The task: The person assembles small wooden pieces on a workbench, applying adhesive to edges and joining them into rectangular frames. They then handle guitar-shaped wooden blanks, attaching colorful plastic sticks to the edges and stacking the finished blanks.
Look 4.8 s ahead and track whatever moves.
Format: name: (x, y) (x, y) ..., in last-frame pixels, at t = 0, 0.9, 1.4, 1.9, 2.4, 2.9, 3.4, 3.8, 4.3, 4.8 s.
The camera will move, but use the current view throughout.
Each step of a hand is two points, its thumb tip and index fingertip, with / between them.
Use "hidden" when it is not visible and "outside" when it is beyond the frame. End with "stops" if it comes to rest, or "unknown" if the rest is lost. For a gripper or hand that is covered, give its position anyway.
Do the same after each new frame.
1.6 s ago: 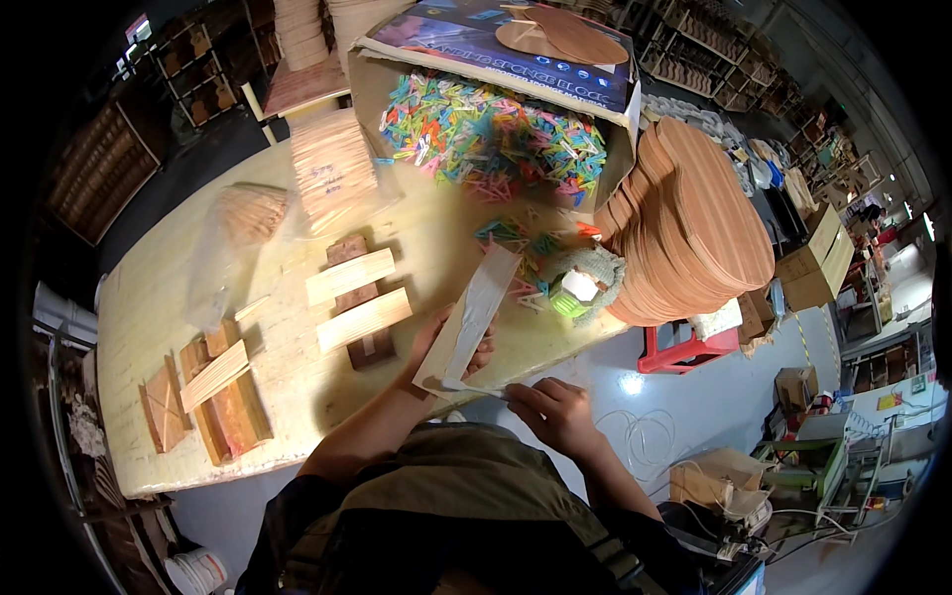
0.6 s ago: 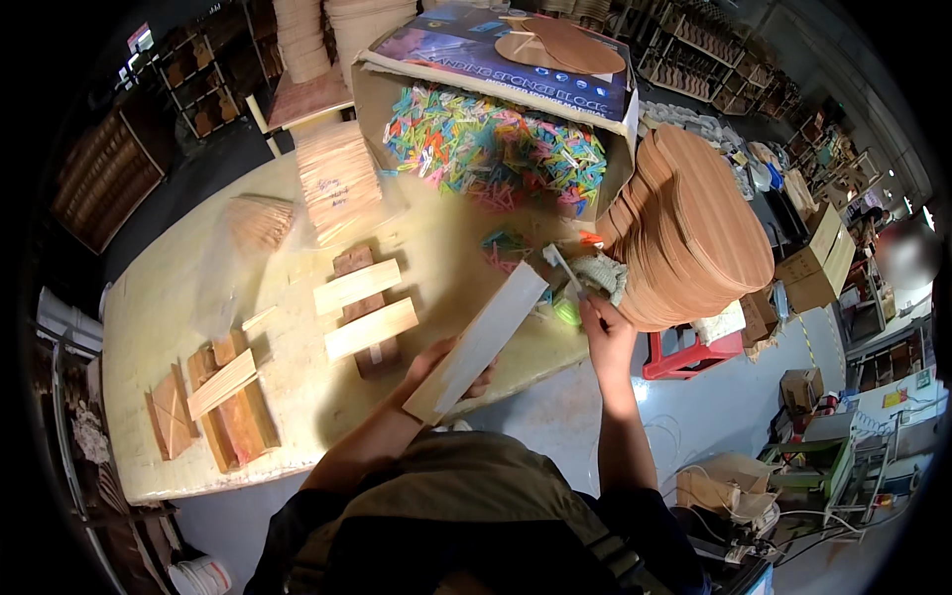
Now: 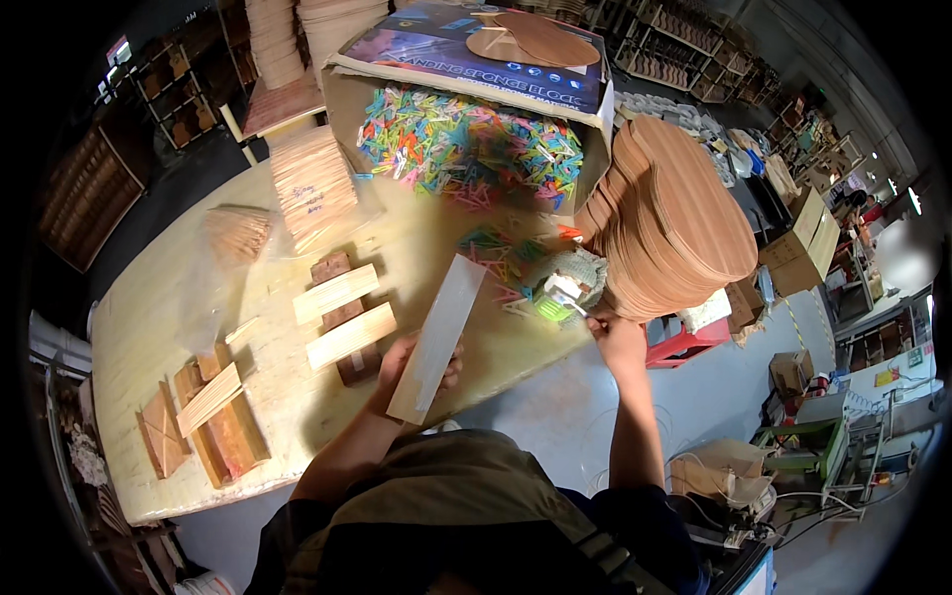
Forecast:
long bundle of wooden strips: (437, 338) (437, 319) (425, 319) (423, 322) (409, 328) (423, 335) (430, 333) (413, 331) (408, 320) (361, 330)
white and purple toothbrush: (580, 311) (488, 338) (457, 399) (480, 354) (490, 328) (569, 309) (471, 361) (461, 370) (454, 357) (407, 375)
left hand: (420, 332)/(459, 339) (428, 307)/(465, 312) (414, 304)/(449, 306) (414, 309)/(446, 314) (398, 319)/(424, 320) (409, 323)/(443, 328) (417, 325)/(452, 328) (402, 321)/(436, 325) (399, 307)/(429, 311) (348, 320)/(388, 311)
right hand: (592, 322)/(598, 321) (516, 363)/(516, 348) (484, 401)/(477, 389) (490, 366)/(488, 351) (516, 352)/(515, 339) (577, 316)/(584, 318) (487, 371)/(485, 357) (478, 376)/(475, 368) (471, 368)/(466, 354) (434, 389)/(426, 378)

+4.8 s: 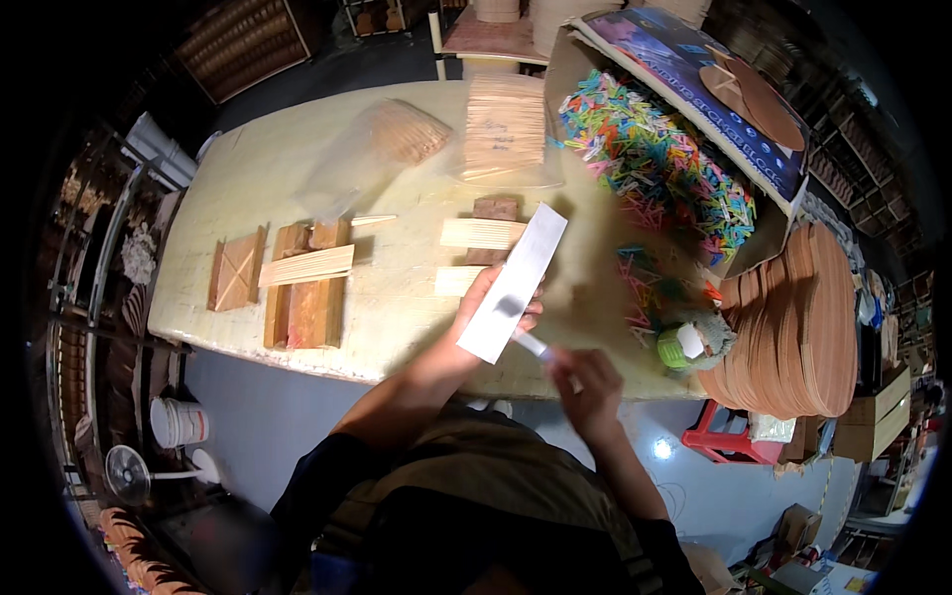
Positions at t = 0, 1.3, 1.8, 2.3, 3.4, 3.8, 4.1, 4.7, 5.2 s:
long bundle of wooden strips: (513, 283) (240, 261) (235, 254) stops
long bundle of wooden strips: (306, 266) (306, 266) (306, 266) (326, 271) (550, 310) (597, 325) (619, 338) (601, 340) (604, 344)
white and purple toothbrush: (534, 345) (485, 302) (475, 314) (509, 343) (693, 369) (686, 368) (669, 365) (695, 369) (664, 358)
left hand: (502, 267)/(542, 278) (243, 270)/(247, 258) (234, 271)/(236, 270) (311, 289)/(315, 262) (525, 308)/(549, 319) (586, 306)/(609, 336) (615, 317)/(633, 352) (594, 320)/(614, 358) (601, 323)/(620, 357)
right hand: (550, 371)/(551, 357) (481, 345)/(487, 327) (472, 355)/(477, 337) (497, 380)/(505, 366) (695, 379)/(695, 380) (689, 376)/(688, 374) (671, 387)/(671, 381) (696, 375)/(700, 379) (667, 384)/(672, 377)

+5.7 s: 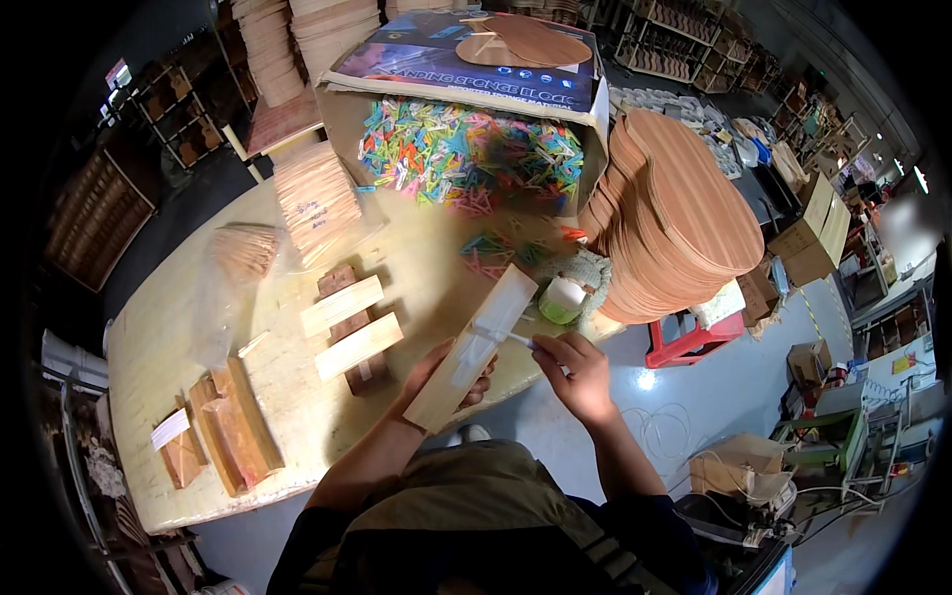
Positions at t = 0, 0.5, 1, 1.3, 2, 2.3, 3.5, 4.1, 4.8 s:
long bundle of wooden strips: (472, 348) (456, 347) (453, 351) (455, 351) (446, 353) (449, 357) (411, 342) (418, 332) (419, 328)
white and purple toothbrush: (519, 339) (535, 317) (541, 310) (538, 292) (546, 287) (530, 284) (577, 310) (468, 331) (453, 331)
left hand: (453, 338)/(492, 360) (435, 339)/(473, 358) (435, 346)/(470, 362) (436, 353)/(471, 365) (424, 356)/(459, 370) (433, 358)/(462, 370) (392, 335)/(425, 339) (391, 326)/(433, 326) (391, 324)/(424, 321)
right hand: (551, 340)/(551, 329) (545, 336)/(547, 325) (559, 330)/(560, 321) (553, 314)/(556, 302) (554, 323)/(556, 312) (546, 312)/(550, 299) (587, 319)/(586, 323) (494, 350)/(493, 334) (478, 350)/(476, 336)

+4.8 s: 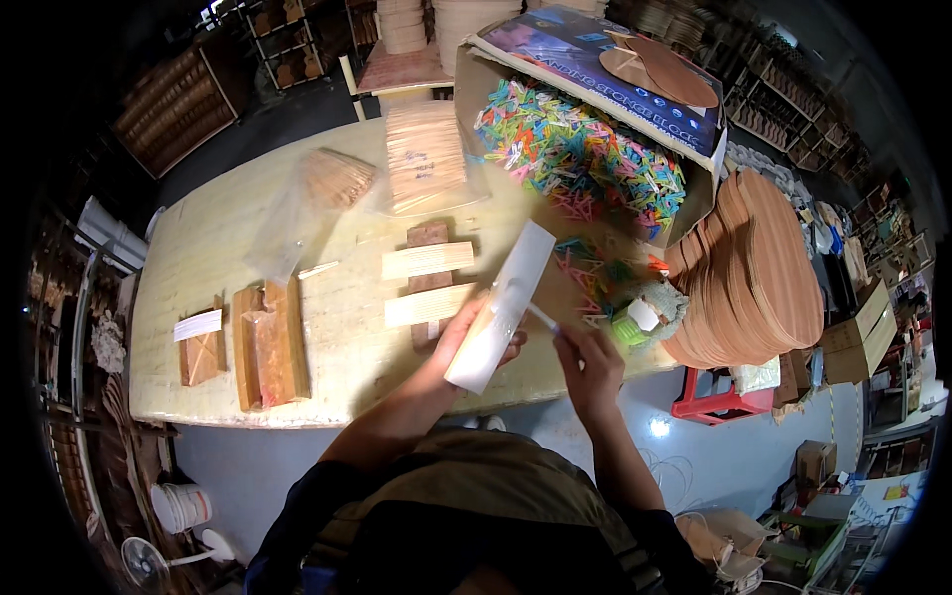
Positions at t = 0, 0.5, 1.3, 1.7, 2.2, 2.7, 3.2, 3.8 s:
long bundle of wooden strips: (501, 306) (500, 311) (491, 323) (478, 299) (465, 293) (447, 293) (459, 302) (477, 326)
white and purple toothbrush: (543, 318) (537, 316) (567, 297) (511, 335) (453, 391) (449, 396) (485, 367) (575, 269)
left hand: (486, 293)/(517, 301) (482, 294)/(515, 306) (475, 321)/(503, 336) (462, 290)/(498, 306) (448, 281)/(492, 292) (429, 277)/(476, 283) (440, 293)/(487, 306) (465, 326)/(487, 335)
right hand: (560, 345)/(564, 331) (554, 341)/(558, 326) (593, 306)/(594, 293) (536, 355)/(535, 342) (497, 387)/(491, 378) (491, 398)/(480, 389) (520, 373)/(516, 358) (586, 295)/(589, 284)

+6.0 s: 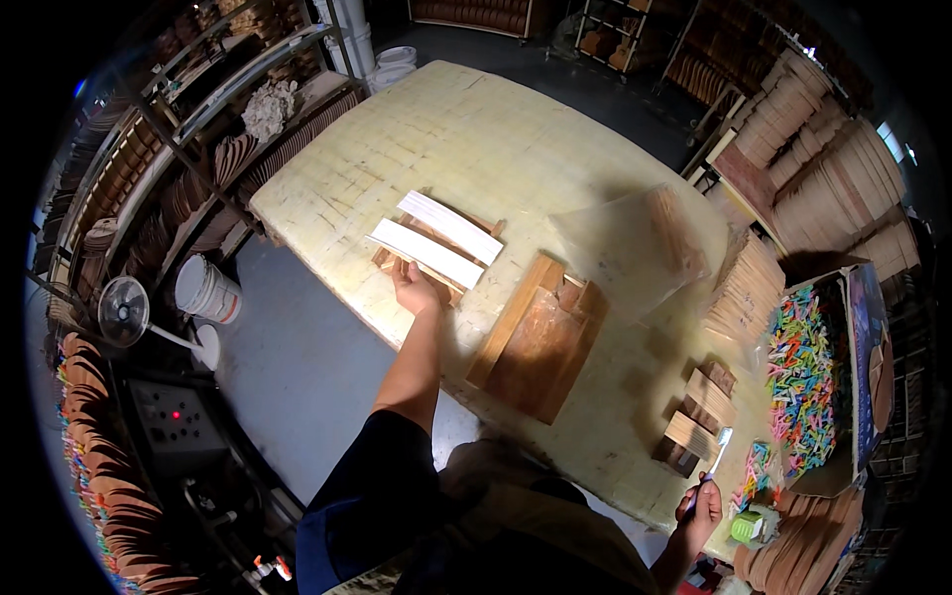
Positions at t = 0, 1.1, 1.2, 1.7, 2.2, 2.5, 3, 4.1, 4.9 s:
white and purple toothbrush: (714, 464) (743, 546) (750, 555) (760, 526) (758, 524) (756, 533) (751, 551) (760, 529) (737, 538)
left hand: (413, 266)/(404, 258) (664, 382)/(671, 377) (716, 423)/(719, 419) (763, 509)/(764, 501) (747, 502)/(756, 503) (760, 476)/(772, 470) (744, 453)/(753, 443) (747, 502)/(752, 488) (672, 434)/(690, 416)
right hand: (708, 486)/(702, 476) (734, 539)/(730, 535) (747, 548)/(744, 547) (755, 531)/(748, 536) (752, 529)/(747, 536) (752, 533)/(743, 538) (746, 548)/(746, 546) (751, 534)/(747, 535) (728, 533)/(730, 526)

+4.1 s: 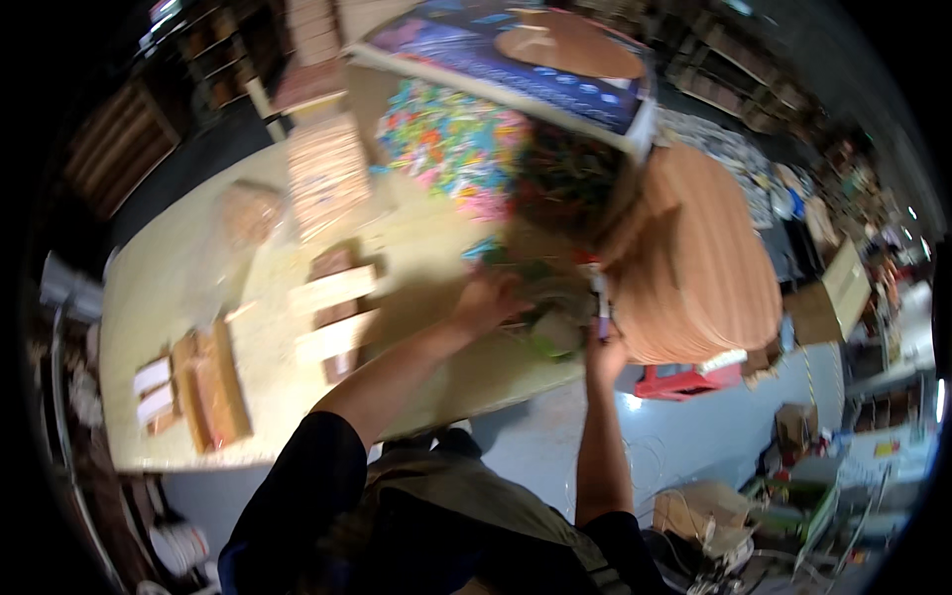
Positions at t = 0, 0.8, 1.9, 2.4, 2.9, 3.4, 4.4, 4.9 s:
short bundle of wooden strips: (336, 336) (348, 334) (350, 334) (411, 341) (434, 347) (478, 347) (465, 352) (459, 355)
white and purple toothbrush: (602, 306) (548, 355) (564, 341) (578, 351) (586, 351) (557, 351) (572, 351) (504, 365)
left hand: (521, 310)/(514, 292) (343, 348)/(341, 319) (339, 351)/(336, 328) (396, 336)/(414, 345) (420, 335)/(446, 344) (472, 327)/(497, 352) (456, 333)/(483, 354) (446, 337)/(482, 358)
right hand: (594, 322)/(596, 325) (524, 362)/(526, 352) (565, 360)/(570, 355) (603, 373)/(605, 373) (590, 362)/(593, 366) (569, 372)/(568, 377) (576, 359)/(581, 353) (526, 381)/(529, 365)

